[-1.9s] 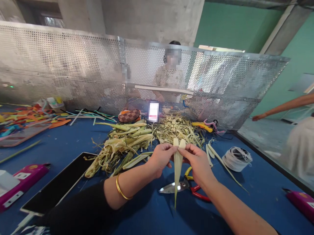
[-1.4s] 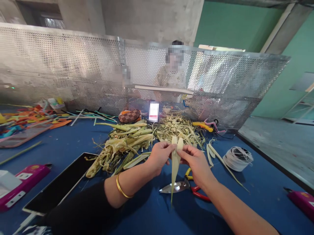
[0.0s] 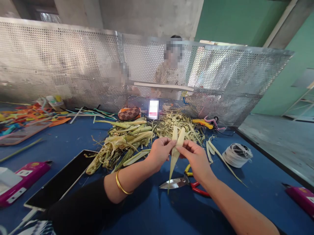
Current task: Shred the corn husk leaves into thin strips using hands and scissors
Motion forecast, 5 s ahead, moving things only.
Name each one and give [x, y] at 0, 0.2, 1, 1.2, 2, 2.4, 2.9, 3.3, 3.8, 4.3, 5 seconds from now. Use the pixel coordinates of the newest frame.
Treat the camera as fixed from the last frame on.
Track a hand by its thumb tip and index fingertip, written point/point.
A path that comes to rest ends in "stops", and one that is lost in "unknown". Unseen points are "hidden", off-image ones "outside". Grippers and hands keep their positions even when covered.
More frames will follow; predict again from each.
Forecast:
pale tapered corn husk leaf: [175, 154] [179, 152] [179, 147] [181, 145] [193, 140] [185, 145] [172, 144] [165, 156] [170, 160] [174, 155] [168, 215]
narrow corn husk leaf: [136, 157] [136, 157] [136, 157] [136, 157] [136, 157] [136, 157] [136, 157] [136, 157] [136, 157] [136, 157] [148, 153]
left hand: [179, 140]/[175, 148] [181, 143]/[178, 148] [182, 143]/[178, 148] [179, 141]/[175, 146] [172, 140]/[171, 142] [177, 146]/[179, 150] [169, 134]/[172, 137] [160, 130]/[162, 136] [165, 132]/[167, 138] [142, 104]/[146, 109] [142, 157]/[140, 157]
right hand: [177, 146]/[178, 148] [179, 145]/[182, 149] [180, 144]/[181, 147] [182, 144]/[181, 146] [193, 141]/[190, 146] [183, 144]/[185, 151] [175, 149]/[175, 155] [169, 163]/[171, 172] [168, 162]/[169, 169] [177, 163]/[178, 173] [171, 190]/[171, 192]

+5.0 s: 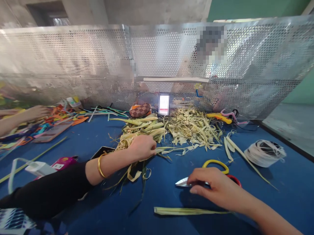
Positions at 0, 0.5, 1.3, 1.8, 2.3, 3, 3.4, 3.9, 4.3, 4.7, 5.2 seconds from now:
narrow corn husk leaf: [162, 150] [184, 149] [207, 145] [200, 135] [201, 135] [174, 160] stops
wide corn husk leaf: hidden hidden hidden hidden hidden hidden hidden [177, 119] [188, 137] [191, 139] [196, 131]
left hand: [156, 153]/[154, 154] [179, 150]/[176, 154] [193, 149]/[199, 148] [187, 131]/[186, 140] [175, 127]/[176, 129] unknown
right hand: [189, 188]/[188, 190] [196, 158]/[195, 154] [224, 138]/[225, 138] [223, 138]/[225, 141] [235, 134]/[236, 138] [190, 198]/[179, 174] [192, 179]/[184, 168] [197, 143]/[193, 140] [194, 130]/[194, 130] [196, 131]/[195, 130] [212, 122]/[212, 122]

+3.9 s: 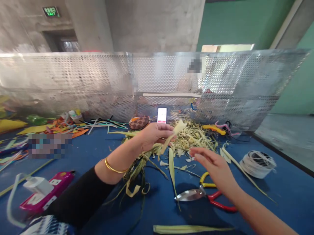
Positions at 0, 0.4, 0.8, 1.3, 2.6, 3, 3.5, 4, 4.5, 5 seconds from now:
wide corn husk leaf: [174, 133] [185, 149] [187, 151] [192, 143] [180, 145] [175, 140] [174, 139] [179, 145] [178, 146] [175, 149]
scissors with red and yellow handles: [202, 191] [202, 191] [202, 191] [202, 191] [201, 191] [210, 186] [200, 154] [199, 160] [196, 160] [200, 169]
left hand: [175, 135]/[176, 134] [190, 146]/[188, 147] [190, 150]/[187, 149] [182, 145]/[177, 149] [183, 145]/[179, 149] [177, 141]/[175, 143] [177, 137]/[176, 141] [184, 143]/[181, 148] [184, 144]/[180, 149] [180, 142]/[179, 142]
right hand: [193, 154]/[190, 151] [189, 142]/[190, 142] [192, 143]/[191, 142] [206, 135]/[206, 135] [228, 199]/[200, 175] [224, 193]/[204, 173] [199, 165]/[197, 156] [197, 169]/[194, 158] [194, 167]/[193, 163] [205, 176]/[200, 166]

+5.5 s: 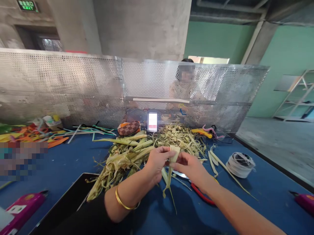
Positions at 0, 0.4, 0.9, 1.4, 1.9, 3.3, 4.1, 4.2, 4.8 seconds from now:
wide corn husk leaf: [172, 159] [181, 158] [181, 158] [183, 158] [190, 158] [192, 159] [193, 161] [190, 166] [187, 180]
left hand: [178, 151]/[173, 152] [189, 164]/[181, 164] [181, 156]/[179, 160] [185, 162]/[180, 164] [188, 172]/[182, 176] [186, 173]/[184, 176] [185, 191]/[188, 186] [181, 175]/[187, 171] [185, 159]/[179, 159]
right hand: [170, 164]/[176, 165] [180, 158]/[183, 163] [184, 155]/[183, 157] [181, 156]/[181, 158] [187, 152]/[188, 153] [191, 151]/[193, 153] [191, 151]/[193, 153] [186, 156]/[188, 159] [183, 157]/[186, 162]

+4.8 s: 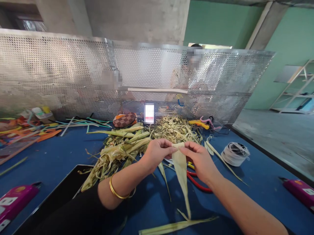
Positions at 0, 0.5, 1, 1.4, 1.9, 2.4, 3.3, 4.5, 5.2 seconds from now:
wide corn husk leaf: [181, 170] [179, 172] [179, 173] [181, 173] [179, 171] [180, 170] [173, 153] [174, 162] [180, 151]
left hand: [179, 150]/[174, 150] [178, 149]/[177, 150] [178, 149]/[179, 152] [178, 150]/[179, 152] [177, 146]/[177, 150] [179, 146]/[176, 152] [169, 139]/[166, 144] [182, 149]/[182, 154] [186, 152]/[182, 164]
right hand: [178, 148]/[181, 153] [177, 148]/[178, 149] [177, 149]/[179, 151] [178, 149]/[179, 152] [178, 148]/[178, 149] [180, 148]/[181, 150] [187, 150]/[183, 150] [181, 152]/[184, 155] [183, 149]/[181, 144]

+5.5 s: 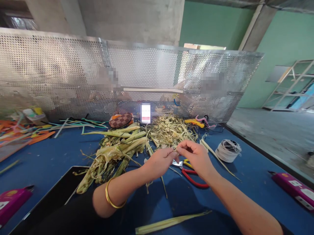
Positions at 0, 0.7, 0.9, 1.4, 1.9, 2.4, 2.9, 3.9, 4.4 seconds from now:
pale tapered corn husk leaf: [170, 221] [170, 221] [170, 221] [170, 221] [170, 221] [170, 221] [144, 221] [176, 143] [172, 143]
wide corn husk leaf: [175, 151] [173, 152] [174, 154] [170, 143] [189, 123] [164, 140] [159, 133] [170, 144] [169, 143]
left hand: [178, 152]/[178, 163] [170, 153]/[169, 163] [172, 153]/[167, 164] [157, 140]/[151, 149] [142, 120]/[145, 125] [169, 140]/[173, 145] [165, 138]/[168, 139] [175, 146]/[181, 151] [173, 145]/[178, 148]
right hand: [176, 148]/[177, 152] [179, 152]/[178, 158] [180, 152]/[181, 158] [188, 145]/[191, 153] [200, 135]/[200, 145] [171, 152]/[171, 164] [148, 225]/[149, 219] [186, 158]/[177, 158] [180, 162]/[172, 164]

